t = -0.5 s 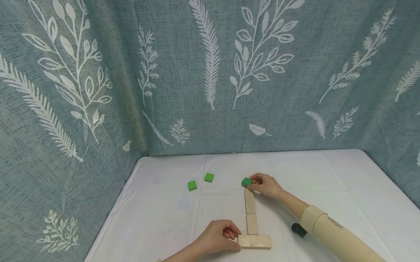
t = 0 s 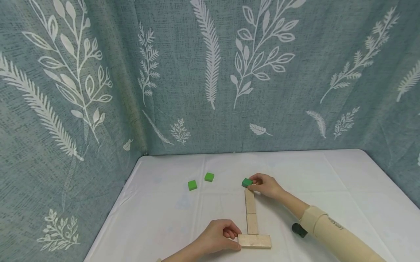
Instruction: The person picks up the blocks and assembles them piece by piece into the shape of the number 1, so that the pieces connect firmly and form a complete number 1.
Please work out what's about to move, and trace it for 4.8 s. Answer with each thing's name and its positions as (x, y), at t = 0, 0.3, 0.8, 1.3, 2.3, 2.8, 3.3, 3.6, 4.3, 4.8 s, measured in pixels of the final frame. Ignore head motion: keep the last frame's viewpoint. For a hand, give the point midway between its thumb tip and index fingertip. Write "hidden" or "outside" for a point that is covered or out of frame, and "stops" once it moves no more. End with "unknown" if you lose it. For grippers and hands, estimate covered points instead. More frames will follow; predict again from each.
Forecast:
left hand: (231, 238) (231, 237) (231, 237) (231, 237) (227, 213) (213, 191) (195, 178) (188, 177) (185, 180) (186, 181)

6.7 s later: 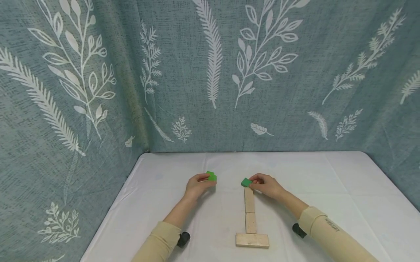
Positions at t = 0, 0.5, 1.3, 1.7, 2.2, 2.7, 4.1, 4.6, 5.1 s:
light green square block: (213, 178) (225, 182) (232, 184) (235, 185) stops
left hand: (205, 177) (217, 180) (225, 182) (227, 183) (229, 183) (230, 182) (228, 179) (222, 174) (214, 170)

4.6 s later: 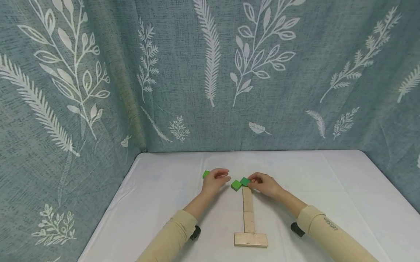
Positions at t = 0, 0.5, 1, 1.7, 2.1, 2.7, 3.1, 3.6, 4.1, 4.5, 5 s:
light green square block: (206, 175) (206, 175) (206, 175) (206, 175) (207, 174) (207, 174) (207, 175) (207, 174) (211, 174) (214, 175) (220, 177)
left hand: (220, 173) (212, 170) (205, 168) (199, 169) (200, 172) (201, 173) (200, 173) (200, 173) (204, 174) (206, 174) (212, 176)

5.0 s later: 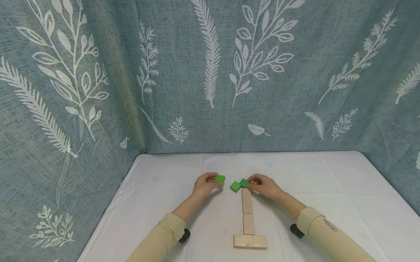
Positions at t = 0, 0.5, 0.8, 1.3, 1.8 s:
light green square block: (220, 179) (225, 184) (226, 186) (227, 188) (227, 189)
left hand: (212, 178) (217, 182) (218, 184) (219, 186) (220, 188)

